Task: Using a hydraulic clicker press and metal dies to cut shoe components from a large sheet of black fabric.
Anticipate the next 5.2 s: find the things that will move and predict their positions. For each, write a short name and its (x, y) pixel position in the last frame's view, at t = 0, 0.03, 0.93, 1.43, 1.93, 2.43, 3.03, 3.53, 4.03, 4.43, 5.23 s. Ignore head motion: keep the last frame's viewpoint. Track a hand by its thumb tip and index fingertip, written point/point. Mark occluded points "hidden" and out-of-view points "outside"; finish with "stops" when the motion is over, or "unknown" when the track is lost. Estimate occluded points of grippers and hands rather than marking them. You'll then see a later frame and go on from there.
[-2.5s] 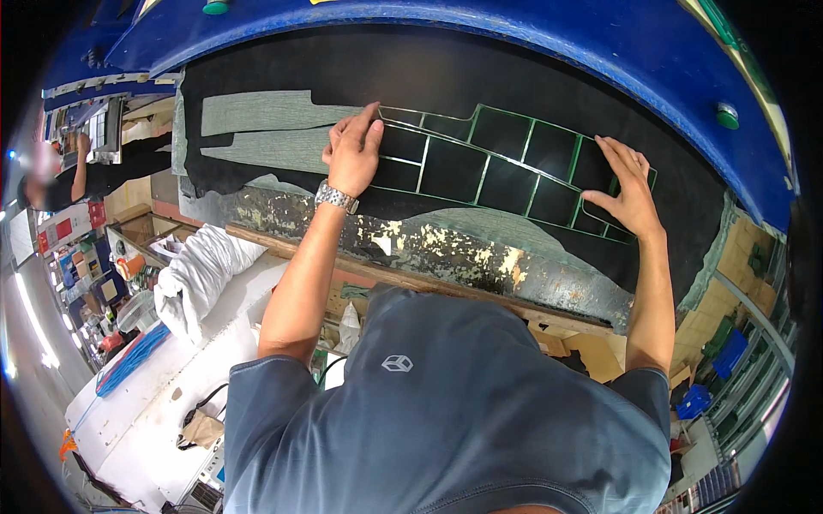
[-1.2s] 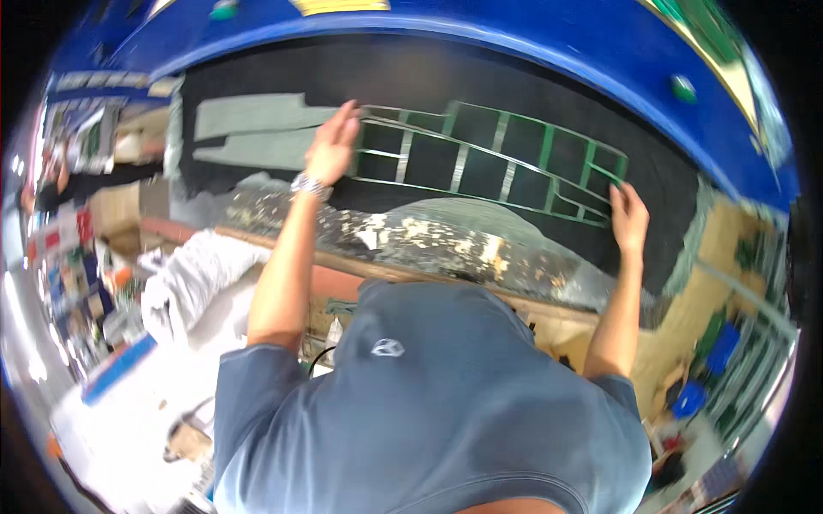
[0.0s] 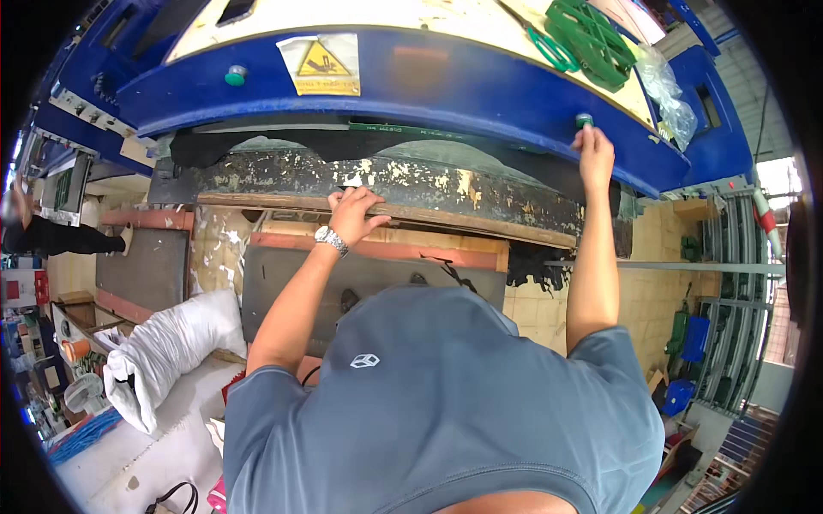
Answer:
green steel cutting die: (392, 127) (392, 127) (392, 127) (392, 127) (414, 213) (406, 294) (414, 301) stops
green steel cutting die: hidden hidden hidden (460, 203) (460, 203) (460, 203) (460, 203) (460, 203) (460, 203) (442, 201) (461, 175)
long black cut fabric piece: hidden hidden hidden hidden hidden hidden (400, 245) (284, 273) (272, 280) stops
worn sliding press table with wooden edge: (392, 182) (392, 182) (396, 172) (360, 216) (341, 293) stops
left hand: (387, 221)/(382, 204) (387, 219)/(382, 203) (389, 209)/(384, 187) (382, 213)/(375, 205) (348, 192)/(345, 200) (367, 215)/(349, 203) (390, 230)/(382, 214) (236, 301)/(231, 310) (264, 351)/(263, 347) (311, 247)/(302, 233) (355, 212)/(351, 212)
right hand: (587, 124)/(580, 138) (581, 136)/(576, 151) (500, 230)/(511, 220) (489, 227)/(494, 206) (442, 243)/(452, 242) (461, 326)/(468, 324) (421, 253)/(419, 212) (393, 217)/(400, 217) (347, 157)/(349, 146) (431, 211)/(418, 173) (450, 195)/(451, 151)

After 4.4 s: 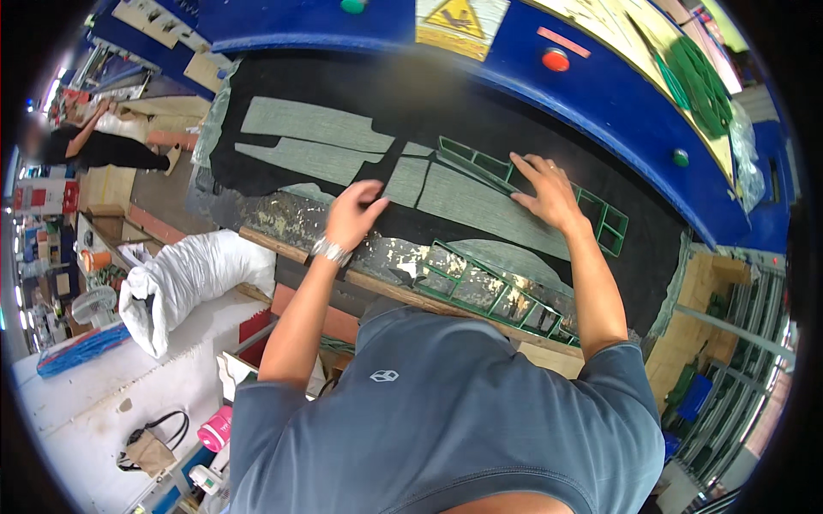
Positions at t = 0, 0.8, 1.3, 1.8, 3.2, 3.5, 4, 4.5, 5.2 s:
green steel cutting die: (540, 193) (567, 174) (559, 172) hidden (547, 164) stops
long black cut fabric piece: (381, 173) (381, 173) (381, 173) hidden hidden hidden (305, 215) (318, 231) (343, 360)
long black cut fabric piece: hidden (486, 191) (440, 221) (405, 173) (362, 230) (369, 222) (327, 217) (336, 232) (357, 356)
left hand: (385, 204)/(378, 187) (440, 177)/(435, 176) (379, 191)/(359, 152) (408, 229)/(390, 157) (319, 284)/(323, 279) (321, 285)/(320, 282) (319, 240)/(316, 191) (351, 265)/(348, 242) (406, 381)/(402, 374)
right hand: (521, 198)/(518, 154) (550, 189)/(563, 144) (511, 159)/(519, 122) (355, 145)/(379, 149) (418, 122)/(431, 118) (420, 120)/(432, 113) (336, 133)/(349, 125) (225, 240)/(222, 218) (241, 349)/(242, 336)

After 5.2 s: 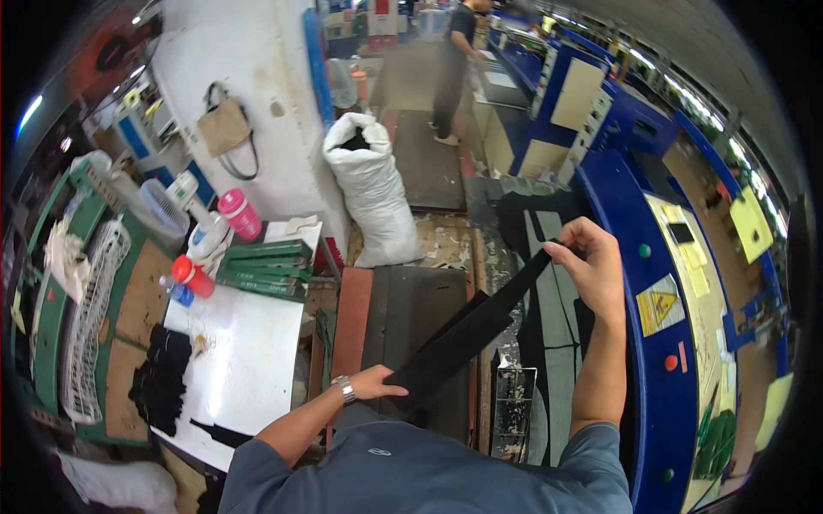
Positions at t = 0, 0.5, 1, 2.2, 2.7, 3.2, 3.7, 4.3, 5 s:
green steel cutting die: (512, 411) (512, 411) (512, 411) (512, 411) (512, 411) (512, 411) (495, 436) (530, 421) (434, 280)
green steel cutting die: (602, 419) (602, 419) (602, 419) (602, 419) (602, 419) (593, 432) (597, 428) (599, 421) (516, 282)
long black cut fabric piece: (457, 328) (272, 368) (240, 400) (241, 393) stops
long black cut fabric piece: (465, 338) (278, 371) (240, 400) (241, 393) stops
left hand: (408, 395)/(401, 392) (308, 437)/(311, 435) (289, 430)/(296, 427) (301, 433)/(308, 433) (322, 401)/(327, 399) (460, 390)/(464, 384) (481, 434)/(515, 441) (532, 399)/(539, 401) (429, 288)/(432, 286)
right hand: (547, 247)/(564, 248) (252, 262)/(256, 254) (182, 343)/(182, 338) (347, 393)/(349, 386) (377, 427)/(386, 421) (572, 452)/(595, 452) (581, 433)/(587, 434) (583, 428)/(585, 433) (511, 292)/(512, 299)

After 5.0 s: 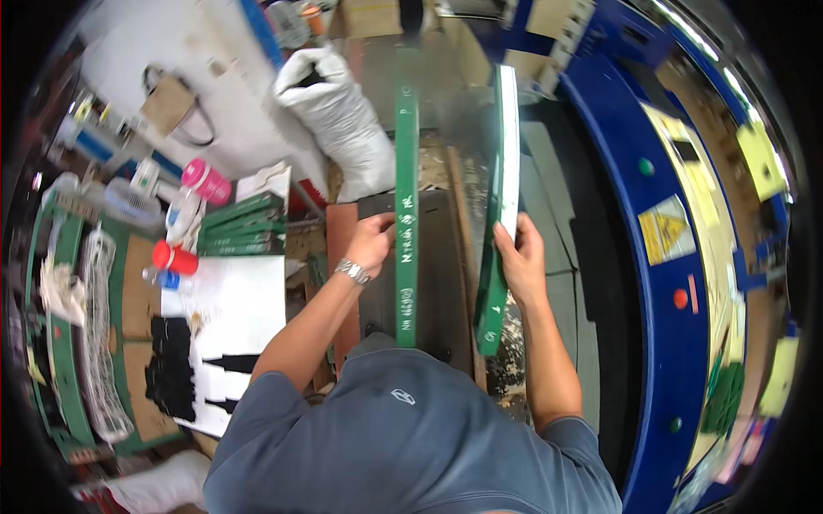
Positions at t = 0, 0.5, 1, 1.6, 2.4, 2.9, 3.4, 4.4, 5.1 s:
green steel cutting die: (406, 216) (294, 214) (255, 259) (239, 314) (226, 303) (226, 303) (226, 303) hidden hidden
green steel cutting die: (499, 212) (272, 197) (227, 243) (224, 305) (225, 295) (225, 295) (225, 295) hidden hidden
green steel cutting die marked T: hidden hidden hidden (247, 245) (247, 245) (249, 259) (295, 224) (505, 249) (499, 248)
green steel cutting die marked P: hidden hidden hidden (248, 256) (248, 256) (250, 267) (287, 235) (491, 250) (487, 248)
large black fabric sheet: (598, 257) (598, 257) (598, 257) (598, 257) (598, 257) (598, 257) (598, 257) (598, 257) (576, 283)
left hand: (401, 225)/(406, 222) (304, 225)/(311, 222) (265, 263)/(271, 258) (263, 310)/(261, 314) (231, 261)/(235, 264) (235, 258)/(239, 259) (285, 227)/(288, 226) (504, 277)/(502, 285) (513, 110)/(512, 109)
right hand: (494, 226)/(496, 233) (290, 198)/(290, 203) (241, 251)/(243, 249) (237, 308)/(238, 307) (291, 268)/(296, 264) (393, 294)/(404, 294) (349, 247)/(365, 225) (502, 315)/(530, 298) (516, 305)/(536, 305)

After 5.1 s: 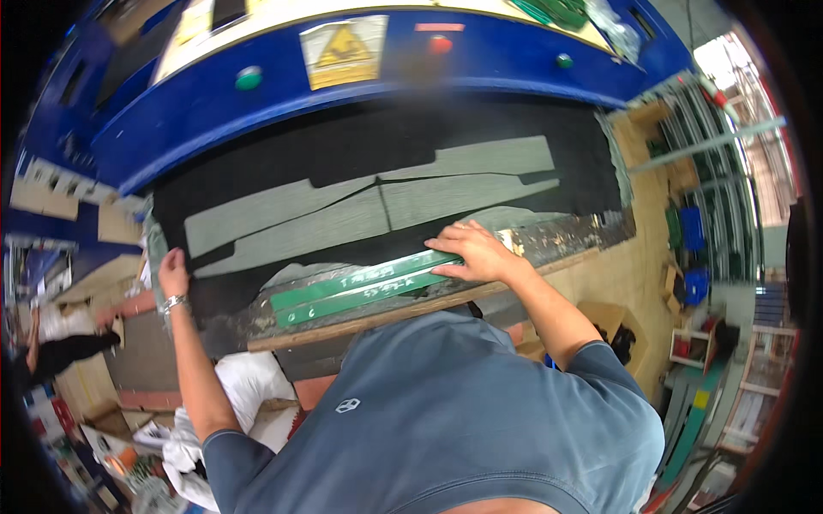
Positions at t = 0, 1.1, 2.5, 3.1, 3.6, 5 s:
green steel cutting die marked T: (366, 278) (387, 280) (387, 280) (387, 280) (387, 280) (370, 279)
large black fabric sheet: (379, 154) (355, 181) (453, 185) (466, 185) (467, 184) (359, 210)
left hand: (183, 245)/(180, 243) (180, 253)/(168, 267) (244, 207)/(238, 197) (304, 180)/(297, 169) (304, 192)/(301, 172) (214, 298)/(195, 295)
right hand: (442, 269)/(436, 240) (560, 148)/(562, 156) (612, 208)/(618, 218) (615, 209)/(622, 219) (625, 277)/(629, 284) (431, 263)/(439, 256)

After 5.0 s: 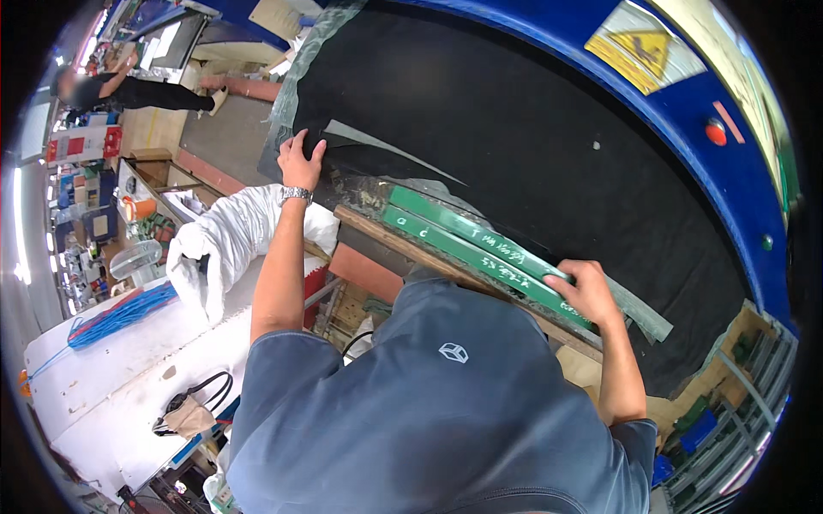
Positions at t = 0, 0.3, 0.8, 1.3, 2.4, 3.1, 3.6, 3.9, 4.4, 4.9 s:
green steel cutting die marked T: (486, 239) (497, 213) (472, 122) (464, 128) (458, 154) stops
green steel cutting die marked P: (478, 260) (478, 260) (478, 260) (478, 260) (478, 260) (478, 260) (478, 260) (501, 272) (575, 209) (481, 68)
large black fabric sheet: (514, 161) (517, 154) (523, 142) stops
left hand: (323, 143)/(305, 129) (327, 152)/(309, 126) (360, 183)/(362, 175) (355, 111)/(340, 85) (342, 121)/(338, 99) (340, 120)/(336, 97) (479, 240)/(485, 213) (508, 283)/(504, 267) (501, 236)/(503, 231) (380, 87)/(397, 81)
right hand: (549, 278)/(559, 277) (582, 270)/(600, 277) (500, 163)/(514, 165) (550, 198)/(587, 162) (547, 235)/(567, 204) (553, 236)/(566, 198) (590, 261)/(614, 238) (619, 285)/(641, 267) (571, 281)/(640, 234) (541, 180)/(579, 127)

